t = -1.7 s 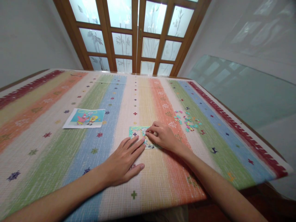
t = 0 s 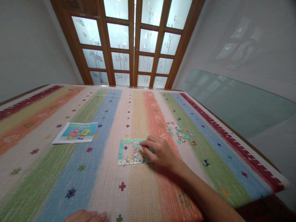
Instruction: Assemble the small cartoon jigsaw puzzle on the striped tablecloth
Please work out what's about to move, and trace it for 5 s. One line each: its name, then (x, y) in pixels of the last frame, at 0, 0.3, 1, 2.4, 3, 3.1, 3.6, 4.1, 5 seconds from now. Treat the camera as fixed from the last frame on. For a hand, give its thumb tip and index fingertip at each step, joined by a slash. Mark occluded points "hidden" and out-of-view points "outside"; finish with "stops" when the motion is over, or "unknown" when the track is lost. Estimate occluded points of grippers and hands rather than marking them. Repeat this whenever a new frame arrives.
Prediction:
right hand: (143, 147)/(140, 148) (144, 146)/(141, 148) (144, 146)/(142, 148) (185, 126)/(179, 126) (194, 131)/(188, 129) (195, 132)/(189, 129) (193, 131)/(189, 130) (194, 132)/(188, 131) (187, 133)/(183, 133)

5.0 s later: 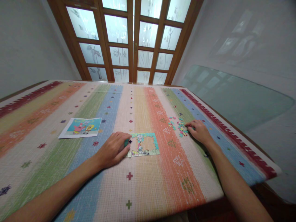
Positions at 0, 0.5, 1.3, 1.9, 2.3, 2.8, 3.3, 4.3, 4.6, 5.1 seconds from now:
small pink puzzle piece: hidden hidden hidden hidden hidden (175, 119) (166, 120) (132, 148) (132, 147) (134, 149)
left hand: (127, 146)/(133, 139) (128, 146)/(132, 140) (129, 146)/(132, 139) (129, 146)/(132, 140) (128, 146)/(132, 140) (129, 146)/(132, 140) (128, 154)/(132, 140) (129, 153)/(133, 148) (129, 153)/(134, 148) (130, 155)/(135, 154)
right hand: (188, 127)/(184, 128) (188, 127)/(184, 128) (188, 127)/(185, 128) (188, 125)/(185, 125) (185, 126)/(182, 126) (176, 119)/(174, 119) (165, 119)/(167, 121) (134, 148)/(131, 150) (135, 148)/(132, 150) (154, 139)/(153, 141)

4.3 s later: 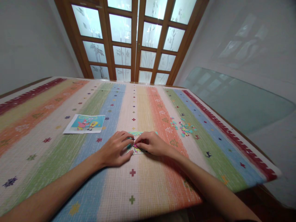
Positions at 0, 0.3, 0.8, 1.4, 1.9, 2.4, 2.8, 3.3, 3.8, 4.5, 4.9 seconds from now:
left hand: (132, 150)/(136, 145) (132, 151)/(137, 146) (133, 152)/(138, 151) stops
right hand: (137, 146)/(134, 147) (138, 146)/(134, 147) (156, 137)/(155, 139) (194, 127)/(190, 127) (183, 124)/(180, 123) (175, 120)/(170, 118) (186, 127)/(181, 124) (191, 138)/(190, 132) (190, 130)/(186, 127) (195, 130)/(193, 126) (194, 127)/(191, 124)

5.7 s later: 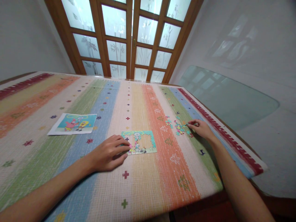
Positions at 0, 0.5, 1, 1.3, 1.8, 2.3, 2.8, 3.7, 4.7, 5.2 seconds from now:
small bright pink puzzle piece: hidden hidden hidden (178, 130) (176, 129) (136, 143) (131, 146) stops
right hand: (188, 125)/(188, 124) (178, 129)/(176, 127) (180, 128)/(177, 129) (179, 130)/(178, 130) (176, 128)/(179, 129) (138, 145)/(134, 144) (132, 146)/(131, 147) (137, 144)/(134, 144) (181, 124)/(179, 123) (179, 123)/(180, 125)

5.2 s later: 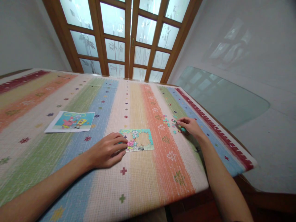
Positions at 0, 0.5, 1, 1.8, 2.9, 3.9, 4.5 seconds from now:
small teal patterned puzzle piece: hidden hidden hidden hidden (179, 122) (134, 136) (135, 140)
right hand: (176, 122)/(177, 124) (177, 123)/(175, 123) (182, 129)/(181, 126) (183, 124)/(182, 121) (179, 122)/(180, 122) (138, 138)/(134, 138) (140, 141)/(135, 142)

